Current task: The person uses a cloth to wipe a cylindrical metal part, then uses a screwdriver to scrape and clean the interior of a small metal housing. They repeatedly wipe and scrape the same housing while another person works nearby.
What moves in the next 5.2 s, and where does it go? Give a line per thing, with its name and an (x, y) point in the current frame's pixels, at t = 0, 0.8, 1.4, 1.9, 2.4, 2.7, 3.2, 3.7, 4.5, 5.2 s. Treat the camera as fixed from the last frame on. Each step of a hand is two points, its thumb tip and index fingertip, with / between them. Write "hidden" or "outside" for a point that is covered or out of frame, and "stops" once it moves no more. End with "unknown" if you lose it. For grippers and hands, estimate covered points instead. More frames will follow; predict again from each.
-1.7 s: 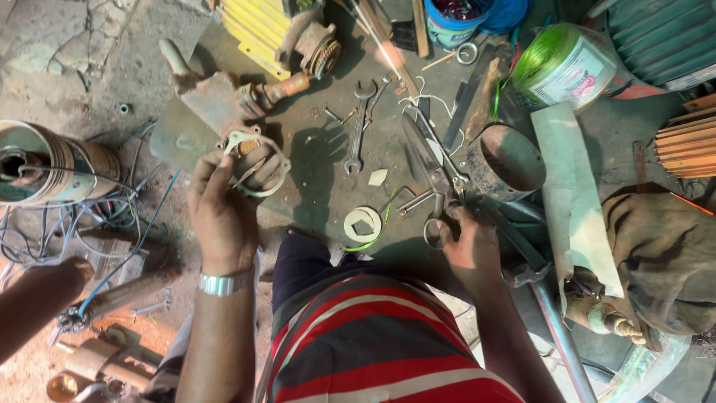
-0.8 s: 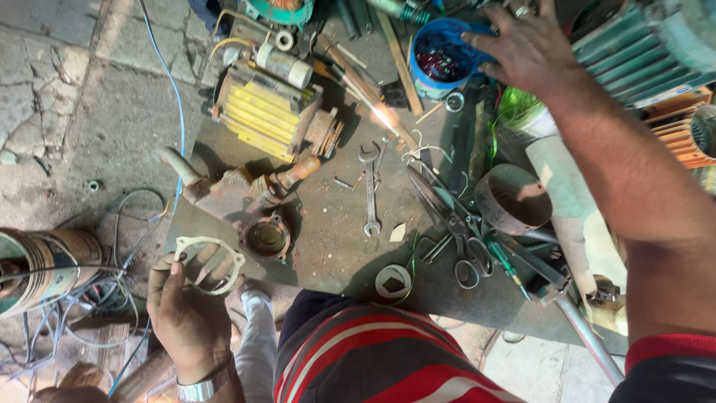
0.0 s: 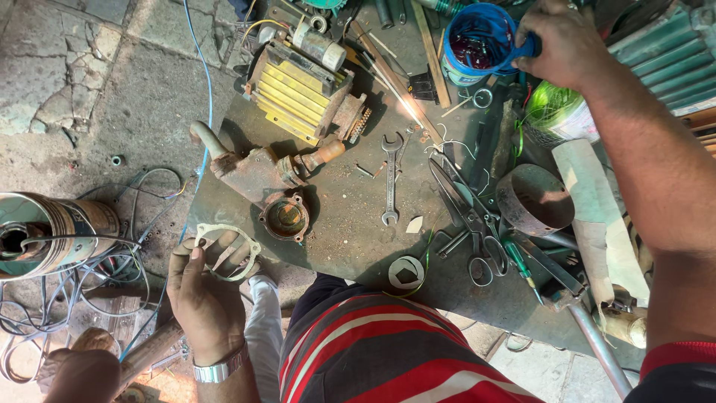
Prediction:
pale three-eared gasket ring: (226, 252) (235, 248) (275, 242) (243, 249) (257, 252) (254, 248) (259, 241) (263, 243) (307, 245) (417, 159)
left hand: (196, 252)/(198, 236) (216, 259)/(192, 243) (268, 243)/(255, 223) (221, 253)/(196, 234) (242, 253)/(218, 233) (238, 251)/(216, 231) (238, 245)/(219, 225) (245, 246)/(223, 225) (297, 242)/(285, 215) (355, 238)/(337, 201)
right hand: (511, 65)/(518, 43) (389, 199)/(383, 175) (386, 219)/(377, 186) (433, 176)/(443, 134) (492, 86)/(494, 57) (497, 75)/(494, 62) (497, 73)/(506, 66) (505, 69)/(520, 54) (435, 202)/(426, 181) (463, 190)/(502, 152)

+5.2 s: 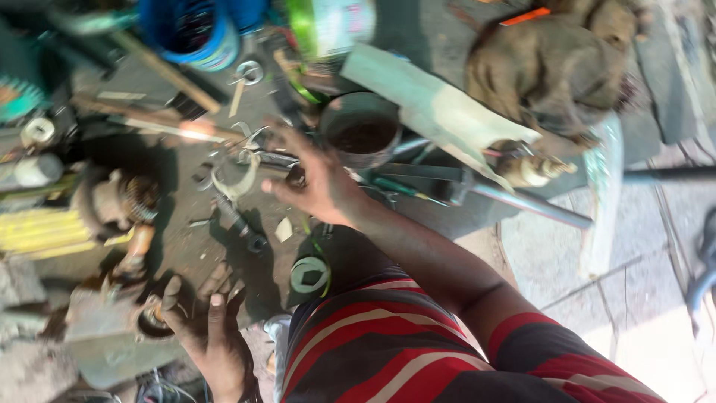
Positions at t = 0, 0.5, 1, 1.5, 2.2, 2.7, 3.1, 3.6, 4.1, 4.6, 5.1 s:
pale three-eared gasket ring: (235, 174) (250, 157) (250, 157) (250, 157) (250, 157) (250, 157) (250, 157) (250, 157) (250, 157) (261, 157) (361, 131)
olive-brown cloth: (543, 73) (540, 73) (561, 72) (572, 74) hidden hidden hidden (556, 100) stops
rusty pump housing with pipe fittings: (117, 305) (117, 305) (117, 305) (117, 305) (117, 305) (117, 305) (117, 305) (117, 305) (117, 305) (129, 301) (130, 297)
pale disc with cut-out hole: (309, 274) (309, 274) (309, 274) (309, 274) (309, 274) (309, 274) (309, 274) (304, 282) (250, 259) stops
left hand: (218, 297)/(177, 278) (268, 270)/(236, 244) (288, 264)/(253, 240) (301, 261)/(264, 238) (281, 319)/(246, 311) (228, 346)/(204, 344) (313, 292)/(286, 275) (189, 336)/(172, 337) (136, 337)/(90, 353) (149, 298)/(79, 304) (151, 302)/(117, 261)
right hand: (269, 183)/(268, 125) (544, 79)/(560, 21) (596, 92)/(603, 83) (596, 110)/(601, 66) unknown

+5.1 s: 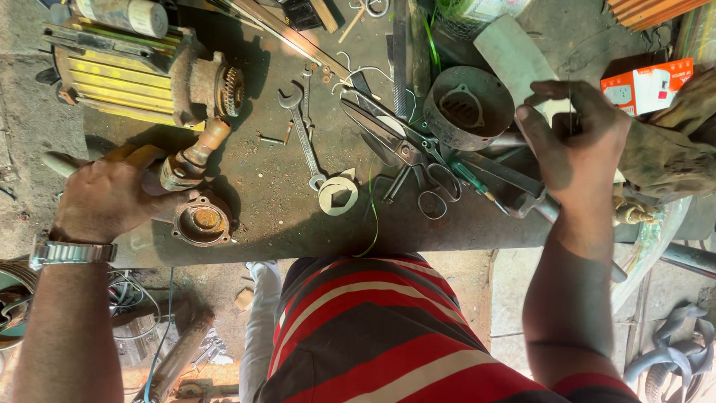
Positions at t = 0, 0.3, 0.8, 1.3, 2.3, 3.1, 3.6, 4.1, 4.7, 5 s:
rusty pump housing with pipe fittings: (173, 185) (196, 208) (248, 234) (277, 213) (277, 208) (279, 208) (279, 215) stops
pale disc with cut-out hole: (338, 196) (338, 196) (338, 196) (344, 169) (358, 162) stops
open-ended steel wrench: (303, 137) (303, 137) (303, 137) (303, 137) (303, 137) (303, 137) (303, 137) (292, 129) (391, 105) (391, 105)
flat metal scraper blade: (399, 69) (399, 69) (399, 69) (399, 69) (399, 69) (399, 69) (399, 69) (399, 69) (366, 71) (335, 86)
left hand: (192, 197)/(170, 144) (195, 220)/(175, 174) (255, 239)/(225, 226) (284, 213)/(257, 234) (284, 206)/(243, 210) (286, 207)/(246, 210) (290, 215)/(245, 208) stops
right hand: (519, 112)/(531, 89) (455, 153)/(470, 136) (349, 179)/(351, 141) (359, 195)/(344, 172) (341, 192)/(327, 174) (346, 199)/(336, 182) (323, 155)/(311, 147) (302, 153)/(299, 102) (353, 98)/(360, 84) (341, 105)/(341, 79)

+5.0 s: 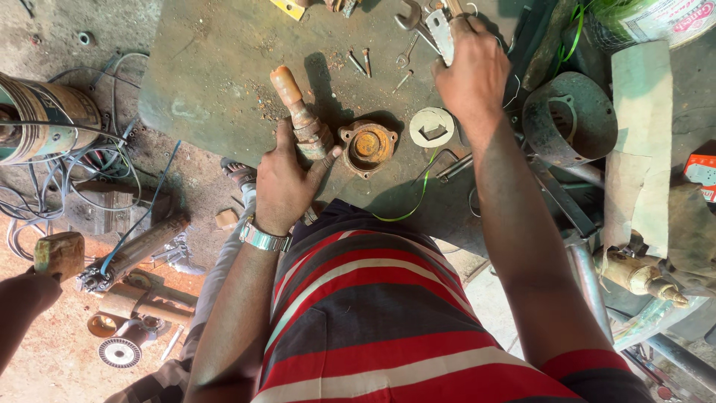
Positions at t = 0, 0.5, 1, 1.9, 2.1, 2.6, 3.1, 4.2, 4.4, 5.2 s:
flat metal scraper blade: (441, 36) (454, 30) (471, 83) (395, 157) (374, 176) (367, 172) (364, 174) (363, 179) (368, 179) (349, 183)
left hand: (339, 152)/(299, 126) (337, 152)/(294, 123) (337, 142)/(296, 122) (333, 146)/(286, 127) (335, 145)/(289, 123) (335, 146)/(289, 121) (335, 143)/(286, 118) (337, 140)/(289, 123) (336, 141)/(286, 119) (335, 141)/(287, 125)
right hand: (437, 60)/(453, 31) (445, 55)/(465, 34) (448, 99)/(460, 75) (392, 162)/(399, 156) (380, 171)/(385, 171) (375, 167)/(386, 173) (372, 170)/(382, 177) (371, 172)/(376, 172) (367, 170)/(373, 170) (358, 177)/(362, 176)

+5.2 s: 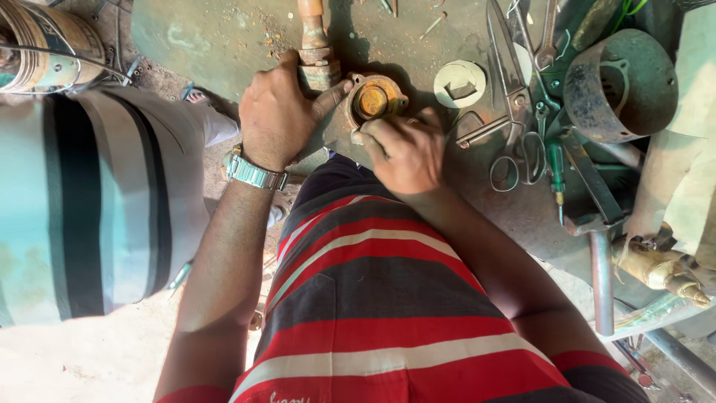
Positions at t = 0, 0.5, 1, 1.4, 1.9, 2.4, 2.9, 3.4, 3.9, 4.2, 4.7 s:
flat metal scraper blade: (364, 137) (421, 96) (418, 100) (418, 108) (440, 98) (422, 114) (418, 110) (417, 108) (418, 108) (415, 97) (411, 80)
right hand: (372, 135)/(376, 134) (416, 112)/(419, 88) (407, 113)/(406, 86) (407, 113)/(403, 89) (425, 113)/(425, 91) (415, 118)/(414, 101) (411, 120)/(410, 100) (412, 120)/(409, 102) (411, 114)/(406, 98) (407, 100)/(401, 83) (404, 87)/(393, 75)

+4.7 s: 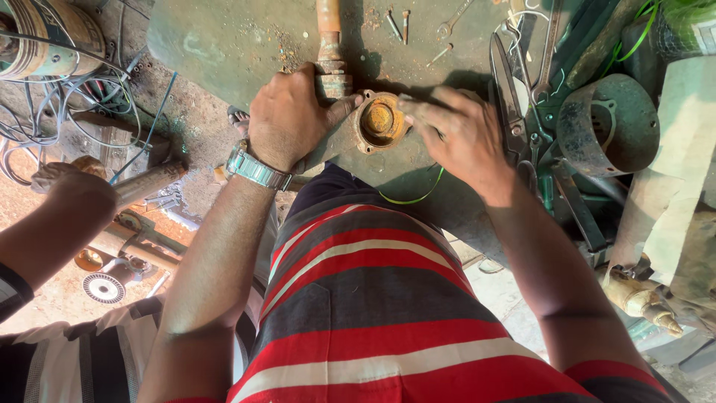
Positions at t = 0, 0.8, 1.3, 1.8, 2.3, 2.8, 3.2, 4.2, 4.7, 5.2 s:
flat metal scraper blade: (414, 105) (402, 90) (400, 88) (409, 88) (394, 102) (388, 98) (375, 104) (357, 125) (357, 125) (364, 120)
left hand: (362, 102)/(313, 85) (360, 103)/(316, 88) (358, 105)/(309, 82) (351, 106)/(309, 79) (362, 105)/(314, 44) (360, 76)/(321, 43) (360, 74)/(323, 46) (356, 66)/(327, 46) stops
right hand: (406, 110)/(397, 99) (415, 111)/(404, 103) (398, 107)/(394, 101) (410, 101)/(403, 97) (398, 110)/(387, 92) (381, 95)/(391, 88) (375, 92)/(385, 91) (359, 104)/(374, 104) (356, 111)/(373, 106) (363, 110)/(376, 107)

